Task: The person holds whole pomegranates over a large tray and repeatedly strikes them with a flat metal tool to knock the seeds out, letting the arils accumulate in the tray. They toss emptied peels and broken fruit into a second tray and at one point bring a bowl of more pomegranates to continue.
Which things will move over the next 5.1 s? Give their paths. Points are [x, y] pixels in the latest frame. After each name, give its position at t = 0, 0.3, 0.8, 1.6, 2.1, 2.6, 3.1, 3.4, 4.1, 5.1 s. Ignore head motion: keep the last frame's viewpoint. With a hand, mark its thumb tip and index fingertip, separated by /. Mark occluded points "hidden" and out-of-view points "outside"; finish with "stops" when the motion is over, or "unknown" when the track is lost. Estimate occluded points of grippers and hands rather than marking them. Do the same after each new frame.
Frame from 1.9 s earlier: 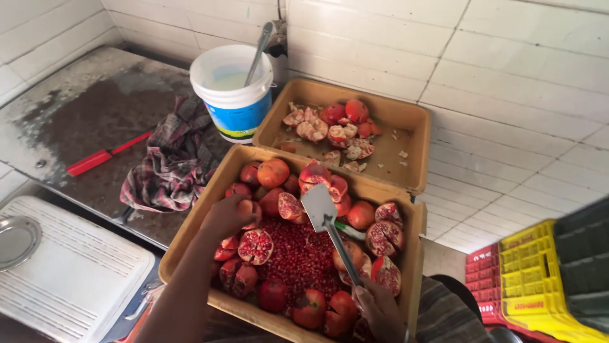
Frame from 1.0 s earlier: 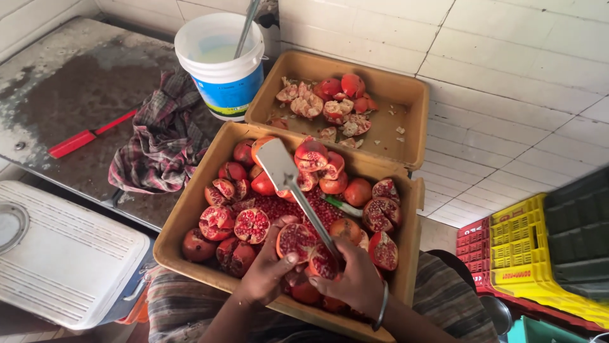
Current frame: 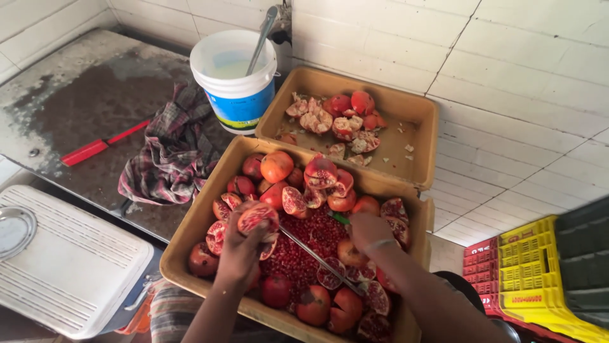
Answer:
metal spatula: [319, 259] [319, 259] [319, 259] [319, 259] [319, 259] [319, 259] [319, 259] [319, 259] [293, 240] [298, 219]
knife with green and white handle: [339, 218] [340, 218] [399, 222] [368, 146] [365, 146] [371, 160] [361, 166] [368, 158] [372, 237] [372, 237]
orange-red pomegranate half: [258, 219] [300, 176] [346, 140] hidden hidden hidden [327, 121] [280, 158] [266, 231] [312, 263]
left hand: [265, 221]/[258, 205] [307, 188]/[301, 164] [348, 147]/[338, 133] [343, 144]/[338, 137] [345, 141]/[341, 137] [344, 143]/[341, 137] [330, 129]/[324, 117] [279, 163]/[273, 146] [262, 231]/[268, 217] [318, 274]/[311, 236]
right hand: [350, 227]/[351, 224] [352, 220]/[353, 219] [406, 248]/[407, 246] [374, 178]/[376, 166] [369, 167]/[370, 164] [374, 180]/[377, 182] [363, 184]/[365, 184] [369, 180]/[378, 166] [324, 275]/[327, 260] [320, 279]/[312, 247]

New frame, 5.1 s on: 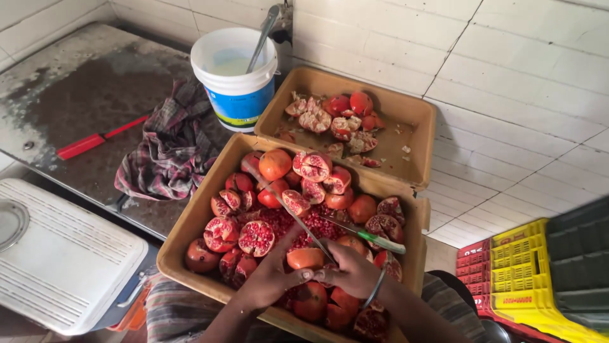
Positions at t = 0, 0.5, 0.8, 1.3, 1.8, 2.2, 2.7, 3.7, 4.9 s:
metal spatula: [293, 215] [302, 195] [313, 191] [317, 200] [313, 199] [312, 188] [374, 188] [370, 209] [364, 213]
orange-red pomegranate half: [305, 258] [306, 245] [309, 238] [313, 237] [317, 236] [316, 231] [282, 223] [271, 224] [274, 225]
left hand: [311, 269]/[305, 232] [317, 252]/[309, 231] [320, 245]/[307, 225] [319, 244]/[312, 219] [324, 245]/[319, 227] [325, 241]/[313, 221] [247, 207]/[285, 198] [246, 208]/[262, 202] [255, 205]/[268, 206]
right hand: [313, 274]/[306, 243] [313, 254]/[313, 233] [318, 247]/[318, 220] [323, 250]/[321, 236] [325, 249]/[323, 228] [331, 243]/[338, 219] [377, 257]/[364, 258] [371, 268]/[362, 272] [372, 265]/[370, 275]

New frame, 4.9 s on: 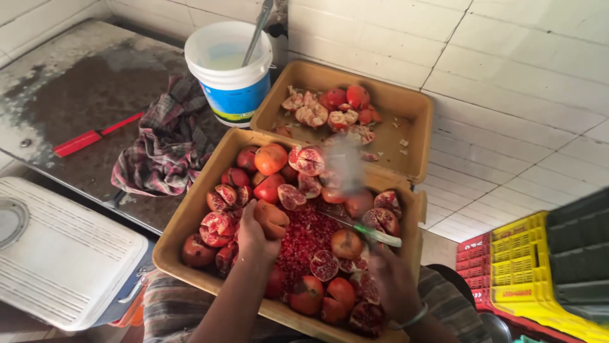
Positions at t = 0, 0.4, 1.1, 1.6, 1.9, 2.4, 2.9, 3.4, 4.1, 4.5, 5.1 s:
metal spatula: [360, 205] [396, 205] [312, 240] [395, 214] [411, 220] [308, 240] [373, 201] [365, 207] [292, 220] [306, 208] [307, 196]
orange-red pomegranate half: [271, 219] [267, 216] [258, 210] [260, 214] [261, 218] [264, 228] [341, 115] hidden hidden hidden hidden
split red pomegranate: [307, 160] [307, 160] [307, 160] [307, 160] [307, 160] [307, 160] [307, 160] [314, 205] [317, 261] [320, 250] [320, 244]
left hand: [252, 199]/[266, 200] [244, 196]/[263, 193] [250, 200]/[260, 199] [240, 200]/[255, 199] [242, 203]/[253, 201] [245, 208]/[264, 205] [310, 195]/[292, 172] [310, 216]/[303, 199] [318, 264]/[318, 245] [325, 260]/[321, 242] [327, 247]/[315, 226]
right hand: [368, 256]/[366, 266] [380, 263]/[373, 270] [354, 273]/[360, 277] [375, 267]/[370, 272] [376, 271]/[376, 277] [351, 278]/[355, 282] [378, 258]/[376, 274] [375, 262]/[372, 274] [322, 274]/[319, 260] [331, 263]/[327, 250] [333, 250]/[339, 230]

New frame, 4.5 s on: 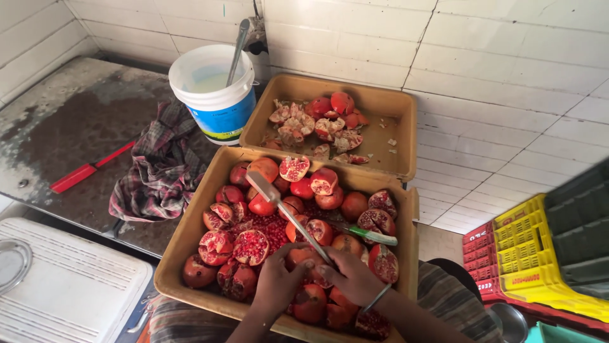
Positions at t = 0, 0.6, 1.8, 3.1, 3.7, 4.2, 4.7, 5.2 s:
metal spatula: [290, 217] [288, 206] [315, 218] [361, 204] [342, 205] [297, 250] [382, 213] [308, 242]
split red pomegranate: [304, 257] [302, 250] [256, 226] [256, 230] [256, 231] [253, 228] [252, 234] [247, 233]
left hand: [314, 267]/[309, 249] [313, 253]/[300, 234] [238, 218]/[250, 208] [228, 217]/[250, 215] [233, 216]/[252, 212] [236, 221]/[248, 213] [224, 223]/[245, 215] [234, 227]/[249, 220]
right hand: [318, 269]/[315, 257] [318, 256]/[322, 235] [351, 275]/[354, 279] [373, 276]/[367, 269] [363, 270]/[360, 273] [349, 279]/[348, 276] [366, 274]/[358, 271] [356, 280]/[363, 281]

